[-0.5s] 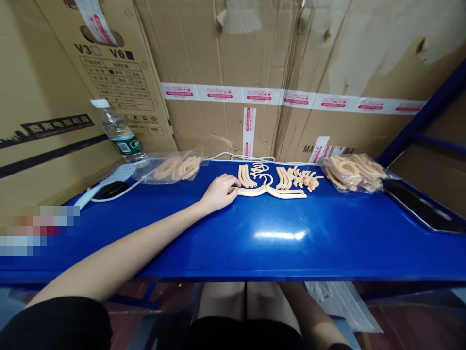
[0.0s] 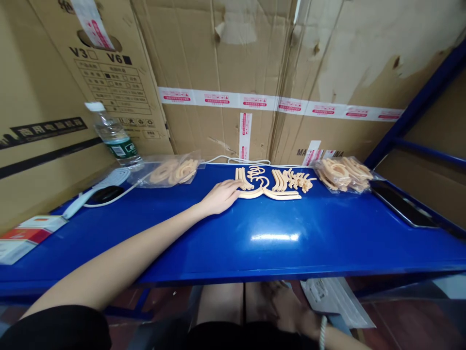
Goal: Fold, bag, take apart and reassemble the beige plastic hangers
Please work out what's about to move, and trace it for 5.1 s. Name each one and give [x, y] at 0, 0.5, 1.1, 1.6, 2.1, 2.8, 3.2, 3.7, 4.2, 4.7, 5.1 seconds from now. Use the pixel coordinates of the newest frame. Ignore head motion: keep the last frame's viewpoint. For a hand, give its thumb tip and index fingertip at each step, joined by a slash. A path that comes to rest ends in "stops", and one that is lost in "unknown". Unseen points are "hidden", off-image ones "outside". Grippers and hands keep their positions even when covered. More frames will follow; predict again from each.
beige plastic hanger arm: [237, 175] [231, 174] [226, 173] [226, 166] [253, 195] [250, 184] [243, 186] [242, 192] [244, 193] [244, 195] [243, 190]
beige plastic hanger hook: [256, 168] [256, 168] [254, 164] [264, 155] [271, 189] [271, 184] [271, 185] [266, 187] stops
left hand: [239, 191]/[245, 185] [231, 186]/[239, 186] [225, 184]/[233, 185] [229, 175]/[235, 176] [256, 203]/[255, 203] [251, 199]/[240, 187] [254, 201]/[249, 196] [256, 202]/[250, 205] [253, 203]/[249, 205] [253, 203]/[252, 207] [256, 202]/[251, 199]

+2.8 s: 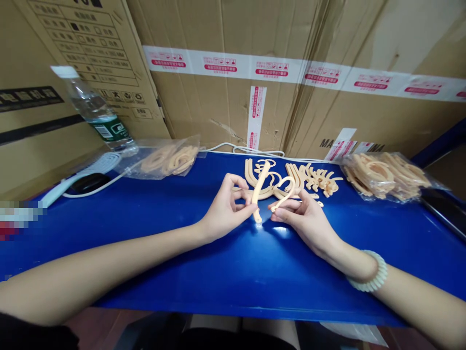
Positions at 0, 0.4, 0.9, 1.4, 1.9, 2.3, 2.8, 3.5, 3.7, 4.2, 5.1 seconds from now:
beige plastic hanger arm: [257, 191] [247, 193] [245, 205] [247, 205] [246, 209] [246, 200] [248, 190] [243, 187] [242, 185] [240, 187] [231, 182]
beige plastic hanger hook: [287, 189] [287, 191] [281, 192] [284, 192] [284, 194] [283, 195] [267, 194] [260, 187] [260, 185] [258, 191] [248, 182]
beige plastic hanger arm: [289, 174] [289, 174] [289, 174] [289, 174] [289, 174] [289, 174] [289, 174] [289, 174] [308, 168] [288, 197] [301, 211]
left hand: [258, 207]/[245, 189] [262, 210]/[255, 202] [264, 214]/[256, 216] [261, 213]/[255, 215] [261, 213]/[258, 220] [264, 213]/[258, 208] [267, 219]/[259, 211] [267, 210]/[256, 201] [268, 210]/[255, 200] [266, 212]/[256, 204] [259, 203]/[250, 196]
right hand: [274, 211]/[285, 198] [276, 208]/[275, 208] [276, 208]/[277, 207] [278, 204]/[279, 208] [276, 206]/[280, 207] [273, 208]/[276, 209] [285, 193]/[284, 194] [289, 181]/[284, 184] [305, 169]/[300, 168] [288, 197]/[284, 197] [289, 204]/[289, 203]

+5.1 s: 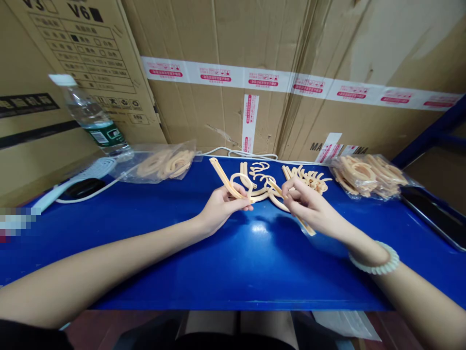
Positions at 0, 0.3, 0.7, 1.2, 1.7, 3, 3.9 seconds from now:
beige plastic hanger arm: [227, 183] [230, 184] [233, 189] [244, 190] [243, 191] [235, 190] [246, 203]
beige plastic hanger hook: [243, 183] [245, 186] [246, 196] [253, 201] [255, 200] [266, 183] [266, 186]
beige plastic hanger arm: [293, 209] [283, 189] [283, 193] [282, 195] [284, 196] [288, 209] [287, 206]
left hand: [254, 203]/[245, 196] [256, 205]/[247, 198] [260, 213]/[251, 203] [260, 222]/[252, 207] [260, 222]/[253, 203] [233, 192]/[231, 185] [240, 204]/[241, 198]
right hand: [281, 202]/[281, 201] [284, 195]/[273, 193] [279, 198]/[272, 195] [275, 202]/[271, 197] [277, 203]/[275, 199] [303, 215]/[309, 213] [303, 209]/[306, 201]

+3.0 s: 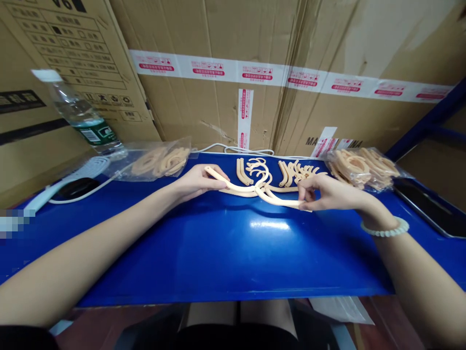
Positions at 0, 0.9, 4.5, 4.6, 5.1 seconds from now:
beige plastic hanger arm: [232, 186] [242, 198] [238, 201] stops
left hand: [229, 187]/[227, 180] [237, 199]/[238, 193] [230, 225]/[243, 238] [236, 197]/[244, 203] [231, 171]/[242, 172]
right hand: [299, 207]/[304, 205] [298, 202]/[302, 195] [297, 192]/[297, 190] [297, 186]/[297, 187] [291, 179]/[289, 180]

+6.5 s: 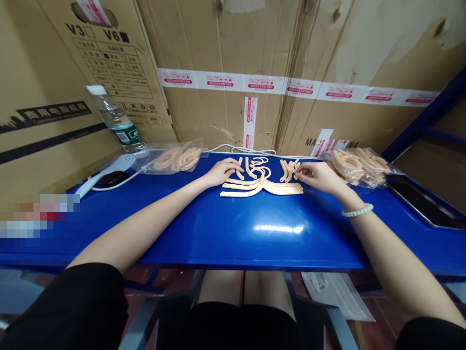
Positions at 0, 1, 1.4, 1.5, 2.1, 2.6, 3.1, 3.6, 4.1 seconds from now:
beige plastic hanger arm: [240, 169] [228, 158] [229, 151] [233, 150] [243, 182] [243, 182] [242, 182] [240, 184] [239, 189]
beige plastic hanger hook: [259, 160] [260, 157] [269, 148] [274, 151] [269, 182] [270, 180] [280, 181] [272, 184] [271, 186]
left hand: [233, 168]/[243, 172] [234, 160]/[235, 161] [236, 159]/[234, 153] [240, 159]/[237, 148] [259, 201]/[252, 199] [256, 199]/[248, 197] [257, 199]/[248, 197] [256, 199]/[248, 197] [257, 201]/[251, 200]
right hand: [296, 175]/[297, 177] [258, 162]/[262, 160] [277, 149]/[273, 150] [278, 152]/[276, 154] [270, 187]/[273, 178] [269, 195]/[273, 171] [269, 194]/[274, 190] [266, 196]/[270, 191] [264, 198]/[272, 194]

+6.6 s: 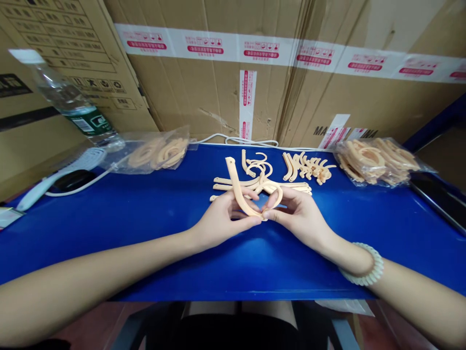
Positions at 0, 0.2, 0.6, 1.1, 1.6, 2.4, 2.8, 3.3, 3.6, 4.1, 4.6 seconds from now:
beige plastic hanger arm: [237, 192] [231, 189] [229, 188] [225, 186] [227, 188] [230, 192] [234, 196] [237, 190] [222, 180] [230, 184] [240, 205]
beige plastic hanger hook: [275, 195] [274, 196] [252, 184] [253, 182] [253, 184] [244, 196] [248, 199] [257, 195] [257, 175] [259, 168] [260, 178]
beige plastic hanger arm: [288, 166] [288, 166] [290, 163] [305, 156] [269, 167] [292, 180] [284, 191] [280, 188] [301, 181] [286, 195] [285, 203]
left hand: [261, 218]/[253, 200] [260, 214]/[249, 205] [260, 208]/[246, 202] [259, 207]/[247, 199] [259, 207]/[247, 200] [260, 214]/[251, 204] [261, 220]/[251, 205] [263, 218]/[250, 205] [253, 199]/[241, 192] [228, 182]/[222, 178] [229, 204]/[225, 207]
right hand: [258, 214]/[269, 211] [276, 185]/[272, 180] [287, 176]/[280, 178] [312, 153]/[307, 153] [288, 180]/[286, 177] [269, 202]/[267, 196] [263, 214]/[262, 209] [260, 214]/[263, 209] [281, 196]/[283, 190] [298, 194]/[297, 193] [300, 201]/[300, 201]

